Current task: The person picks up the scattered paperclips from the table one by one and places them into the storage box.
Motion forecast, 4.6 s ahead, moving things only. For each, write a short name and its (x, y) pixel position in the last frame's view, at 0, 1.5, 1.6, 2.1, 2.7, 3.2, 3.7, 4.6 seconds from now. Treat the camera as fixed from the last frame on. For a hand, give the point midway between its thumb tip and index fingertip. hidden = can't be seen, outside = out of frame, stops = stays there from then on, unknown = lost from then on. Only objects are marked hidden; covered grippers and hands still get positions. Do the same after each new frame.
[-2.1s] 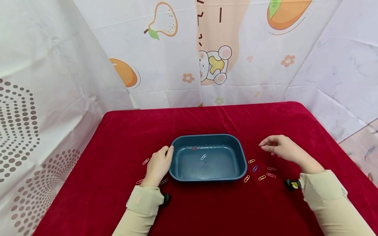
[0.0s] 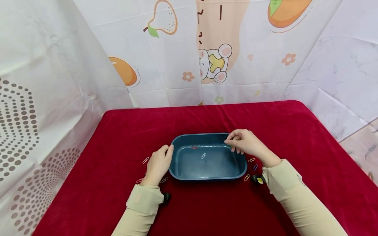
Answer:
green paperclip: (225, 142) (228, 160) stops
right hand: (226, 143) (237, 142) (239, 143) (245, 149) (249, 154) (250, 158) (249, 162) (251, 165)

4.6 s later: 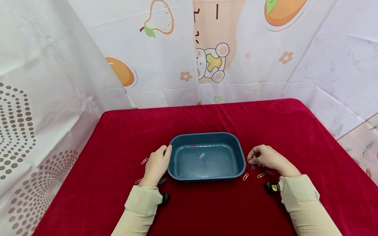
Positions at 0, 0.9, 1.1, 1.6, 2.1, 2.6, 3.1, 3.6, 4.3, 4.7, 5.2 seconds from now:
yellow paperclip: (250, 159) (250, 159) (250, 158) (248, 153) (247, 147) (244, 140) (238, 136) (230, 134) (217, 135) (213, 136) (210, 136)
right hand: (249, 164) (250, 164) (249, 162) (248, 155) (248, 149) (246, 142) (239, 137) (231, 135) (217, 136) (214, 136) (211, 136)

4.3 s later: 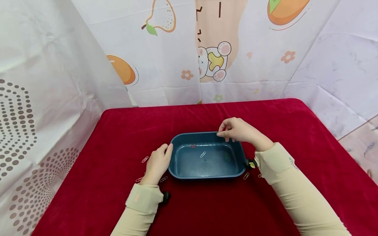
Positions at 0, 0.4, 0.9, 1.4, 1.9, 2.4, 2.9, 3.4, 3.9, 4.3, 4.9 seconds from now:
yellow paperclip: (218, 134) (214, 135) (212, 135) (209, 135) (210, 136) (213, 148) stops
right hand: (218, 135) (215, 136) (212, 135) (209, 136) (210, 136) (211, 133) (215, 127) (226, 129) (233, 136) (239, 143) (246, 152)

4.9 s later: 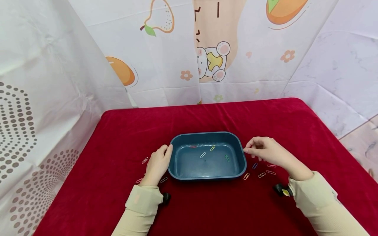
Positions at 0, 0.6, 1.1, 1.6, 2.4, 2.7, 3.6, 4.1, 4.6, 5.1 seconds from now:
blue paperclip: (255, 165) (255, 165) (255, 165) (255, 165) (254, 165) (254, 164) (250, 143) (247, 135) (237, 132) (223, 131)
right hand: (246, 152) (252, 159) (252, 165) (253, 167) (255, 170) (255, 168) (252, 145) (248, 137) (238, 134) (224, 132)

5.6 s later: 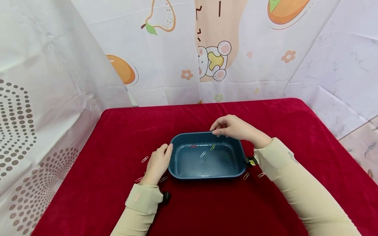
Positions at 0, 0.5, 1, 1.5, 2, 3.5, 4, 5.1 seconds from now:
blue paperclip: (211, 132) (200, 137) (193, 145) (189, 148) (188, 148) (191, 163) stops
right hand: (212, 133) (199, 138) (192, 146) (188, 150) (187, 150) (202, 131) (214, 136) (233, 149)

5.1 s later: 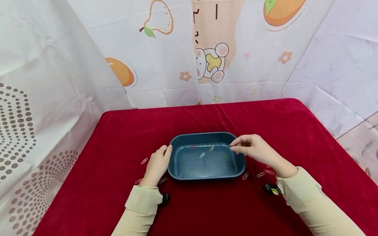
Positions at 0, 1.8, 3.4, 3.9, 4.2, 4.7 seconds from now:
yellow paperclip: (245, 176) (245, 176) (246, 175) (252, 167) (253, 163) (244, 159)
right hand: (231, 149) (246, 175) (248, 178) (254, 170) (256, 166) (246, 161)

